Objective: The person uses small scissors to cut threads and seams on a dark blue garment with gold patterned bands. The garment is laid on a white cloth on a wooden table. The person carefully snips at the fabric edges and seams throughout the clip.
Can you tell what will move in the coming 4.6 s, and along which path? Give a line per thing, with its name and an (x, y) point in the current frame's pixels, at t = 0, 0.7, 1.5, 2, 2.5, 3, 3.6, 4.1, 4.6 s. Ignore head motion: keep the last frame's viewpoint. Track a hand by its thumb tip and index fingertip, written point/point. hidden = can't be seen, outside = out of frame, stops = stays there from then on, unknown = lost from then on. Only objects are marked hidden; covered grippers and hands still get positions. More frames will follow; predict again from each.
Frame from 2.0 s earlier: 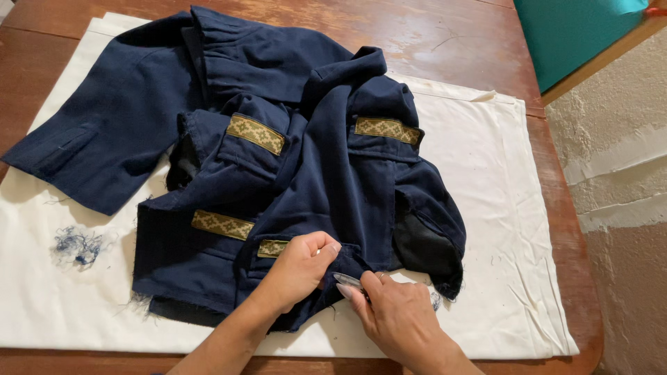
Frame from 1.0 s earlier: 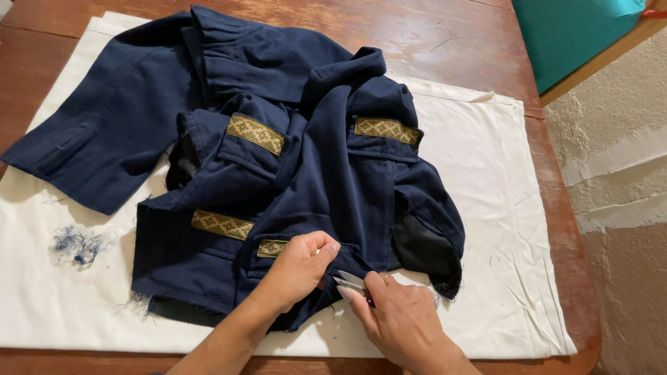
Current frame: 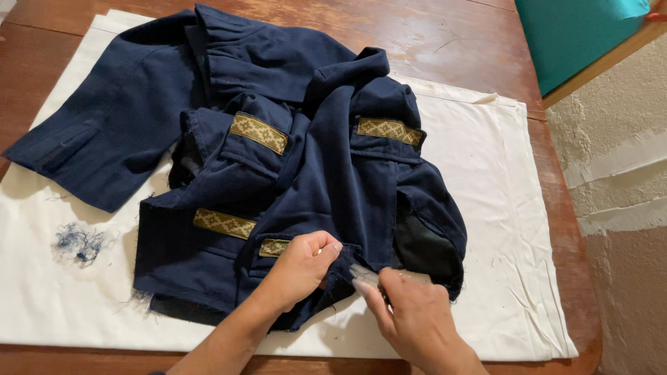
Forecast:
small thread scissors: (372, 280) (387, 290) (380, 274) (374, 263) (381, 265) (374, 266) (383, 256) (374, 272) (375, 274)
right hand: (362, 288)/(388, 297) (374, 297)/(378, 298) (368, 282)/(386, 281) (362, 272)/(384, 269) (369, 272)/(391, 274) (362, 272)/(384, 274) (369, 262)/(390, 270) (364, 279)/(382, 280) (363, 284)/(382, 282)

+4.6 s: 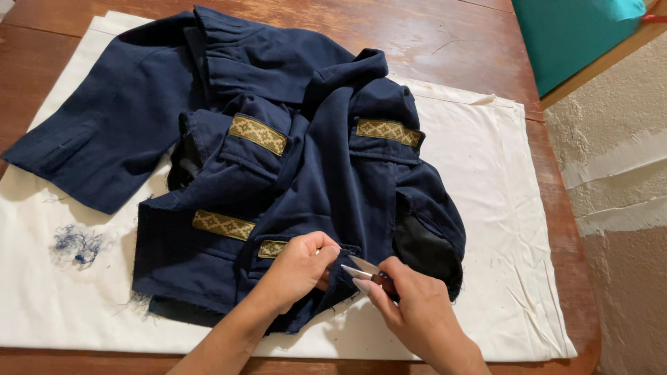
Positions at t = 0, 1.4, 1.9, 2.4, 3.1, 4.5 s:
small thread scissors: (374, 276) (371, 279) (370, 282) (371, 281) (365, 287) (365, 287)
right hand: (362, 285)/(381, 284) (358, 284)/(383, 287) (357, 289)/(382, 291) (356, 287)/(382, 288) (352, 296)/(371, 285) (351, 291)/(369, 287)

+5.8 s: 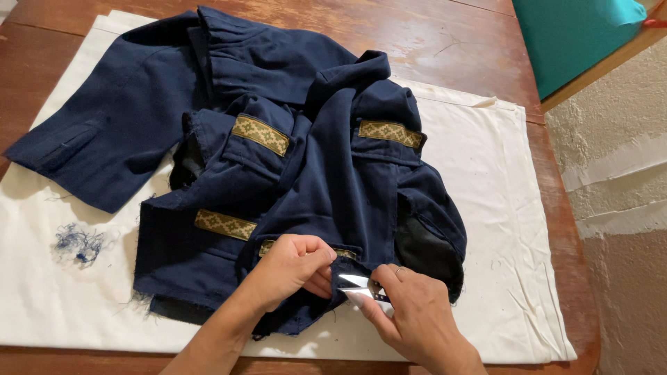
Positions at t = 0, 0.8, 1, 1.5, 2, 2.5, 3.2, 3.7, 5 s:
small thread scissors: (370, 290) (385, 286) (381, 275) (388, 271) (390, 266) (396, 258) (367, 277) (365, 271) (375, 285)
left hand: (335, 256)/(337, 268) (340, 257)/(340, 267) (341, 258)/(340, 267) (341, 259)/(342, 266) (359, 294)/(339, 269) (346, 284)/(342, 272) (345, 279)/(348, 279) (344, 274)/(347, 276) (340, 262)/(343, 277)
right hand: (358, 296)/(376, 290) (351, 296)/(369, 291) (356, 287)/(357, 278) (357, 274)/(361, 278) (368, 269)/(370, 272) (374, 257)/(385, 254) (369, 281)/(352, 262) (364, 277)/(362, 265) (366, 290)/(376, 284)

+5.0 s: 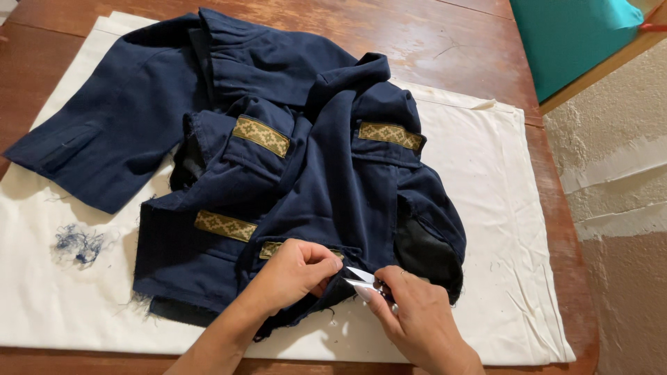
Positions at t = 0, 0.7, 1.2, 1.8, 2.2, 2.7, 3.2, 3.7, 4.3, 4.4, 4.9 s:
small thread scissors: (374, 286) (370, 286) (374, 284) (374, 283) (371, 283) (371, 266) (364, 273) (384, 282) (389, 268) (392, 272) (377, 266)
right hand: (365, 291)/(376, 285) (361, 293)/(372, 287) (363, 289)/(377, 290) (362, 288)/(376, 288) (361, 288)/(373, 287) (382, 266)/(374, 293) (372, 274)/(366, 303) (370, 287)/(385, 292) (378, 271)/(375, 267) (374, 273)/(373, 273) (349, 272)/(356, 266)

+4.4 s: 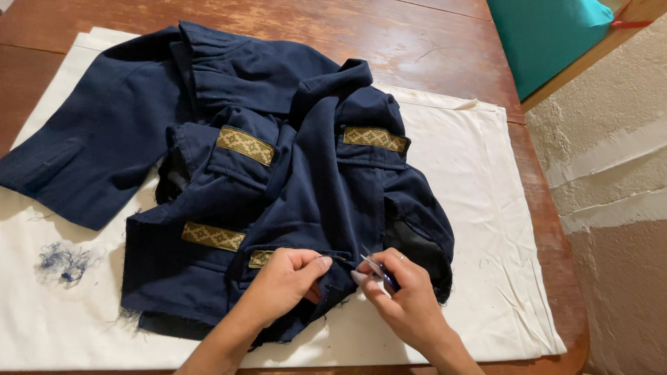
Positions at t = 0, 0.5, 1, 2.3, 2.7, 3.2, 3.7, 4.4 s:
small thread scissors: (380, 273) (364, 268) (375, 261) (358, 277) (350, 282) (381, 267) (379, 257) (377, 255)
left hand: (332, 260)/(326, 284) (323, 262)/(323, 287) (322, 267)/(319, 289) (324, 262)/(329, 286) (323, 261)/(322, 287) (325, 263)/(323, 287) (350, 281)/(341, 289) (340, 275)/(348, 274)
right hand: (362, 275)/(362, 275) (337, 275)/(345, 269) (349, 263)/(355, 267) (347, 283)/(358, 276) (339, 291)/(352, 282) (363, 270)/(351, 265) (366, 262)/(369, 275) (362, 262)/(365, 275)

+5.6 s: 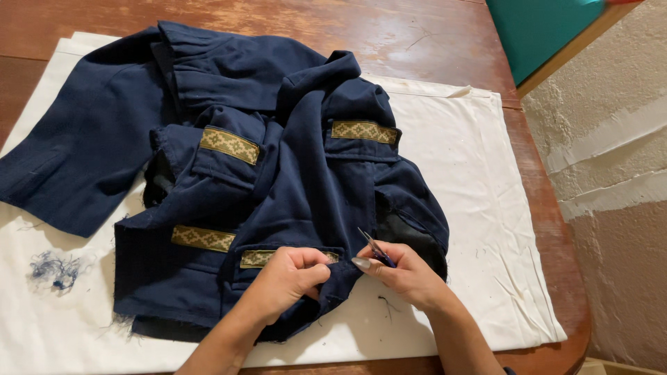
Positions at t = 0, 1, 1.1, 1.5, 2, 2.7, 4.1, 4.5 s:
left hand: (329, 275)/(336, 277) (341, 275)/(344, 277) (338, 274)/(343, 276) (343, 274)/(343, 276) (341, 274)/(343, 281) (330, 277)/(337, 283) (335, 286)/(339, 288) (342, 296)/(340, 278)

